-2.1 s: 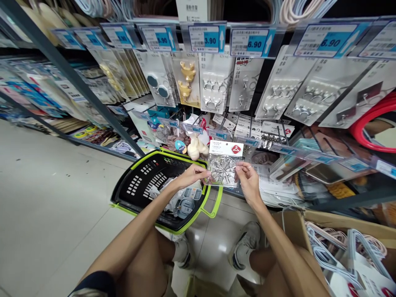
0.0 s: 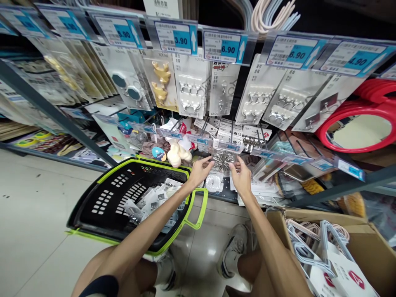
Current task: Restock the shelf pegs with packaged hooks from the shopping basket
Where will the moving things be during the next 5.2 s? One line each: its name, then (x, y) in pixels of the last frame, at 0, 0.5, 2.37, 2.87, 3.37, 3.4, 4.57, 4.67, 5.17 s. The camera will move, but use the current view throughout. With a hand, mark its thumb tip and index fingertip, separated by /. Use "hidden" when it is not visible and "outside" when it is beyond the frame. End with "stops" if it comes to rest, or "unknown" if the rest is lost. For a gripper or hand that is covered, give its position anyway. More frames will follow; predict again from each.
white card of diamond-shaped metal hooks: hidden hidden hidden hidden (154, 195) (154, 195) (200, 183) (200, 185) (193, 185)
right hand: (231, 163)/(236, 156) (232, 163)/(238, 156) (186, 206)/(187, 205) (192, 203)/(193, 203) (195, 202)/(197, 203) (194, 202)/(196, 203) (205, 182)/(203, 182) (205, 182)/(203, 182) (198, 191)/(200, 192)

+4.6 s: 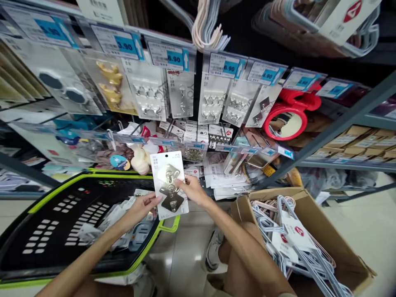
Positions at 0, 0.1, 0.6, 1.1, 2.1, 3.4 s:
white card of diamond-shaped metal hooks: (170, 184) (170, 185) (163, 187) (167, 186) (164, 192) (164, 215)
left hand: (165, 198)/(167, 201) (166, 201)/(166, 205) (165, 202)/(162, 207) (165, 198)/(160, 202) (157, 197)/(157, 195) (165, 218)/(167, 216)
right hand: (174, 181)/(173, 182) (174, 181)/(173, 182) (169, 192)/(171, 193) (175, 195)/(176, 195) (172, 195)/(174, 196) (174, 217)/(178, 218)

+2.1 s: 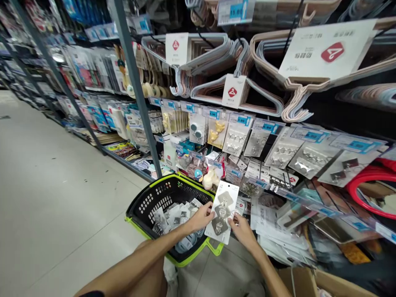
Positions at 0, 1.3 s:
white card of diamond-shaped metal hooks: (222, 212) (217, 233)
left hand: (217, 214)/(217, 212) (219, 236)/(218, 235)
right hand: (228, 219)/(227, 221) (223, 241)/(226, 244)

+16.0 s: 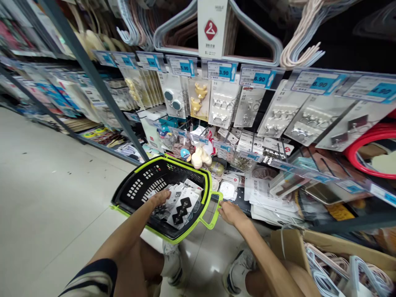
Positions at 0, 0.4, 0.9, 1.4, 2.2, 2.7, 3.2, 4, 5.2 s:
pack of metal clips with white header: hidden (173, 177) (200, 185) (216, 181) (216, 174) (218, 179) (210, 178) (241, 168) (244, 162)
left hand: (168, 199)/(169, 198) (168, 175)/(167, 167) (192, 171)/(195, 168) (210, 177)/(209, 181) (216, 181)/(217, 180) (216, 181)/(219, 180) (213, 178)/(215, 179) (236, 170)/(233, 157) (236, 168)/(236, 155)
right hand: (220, 209)/(220, 209) (219, 207)/(219, 208) (210, 195)/(209, 190) (224, 186)/(225, 185) (211, 200)/(208, 194) (225, 186)/(226, 185) (214, 196)/(211, 190) (250, 168)/(251, 169) (257, 163)/(258, 163)

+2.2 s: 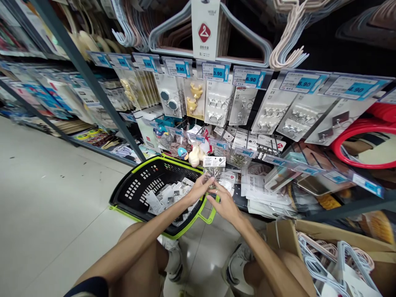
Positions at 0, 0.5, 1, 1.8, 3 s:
pack of metal clips with white header: (213, 171) (216, 175) (208, 175) (238, 164) (240, 158)
left hand: (214, 177)/(215, 176) (214, 177)/(217, 176) (211, 174)/(213, 175) (233, 166)/(230, 154) (233, 165)/(232, 152)
right hand: (210, 195)/(207, 190) (223, 181)/(224, 180) (212, 191)/(210, 186) (246, 164)/(247, 164) (252, 159)/(253, 159)

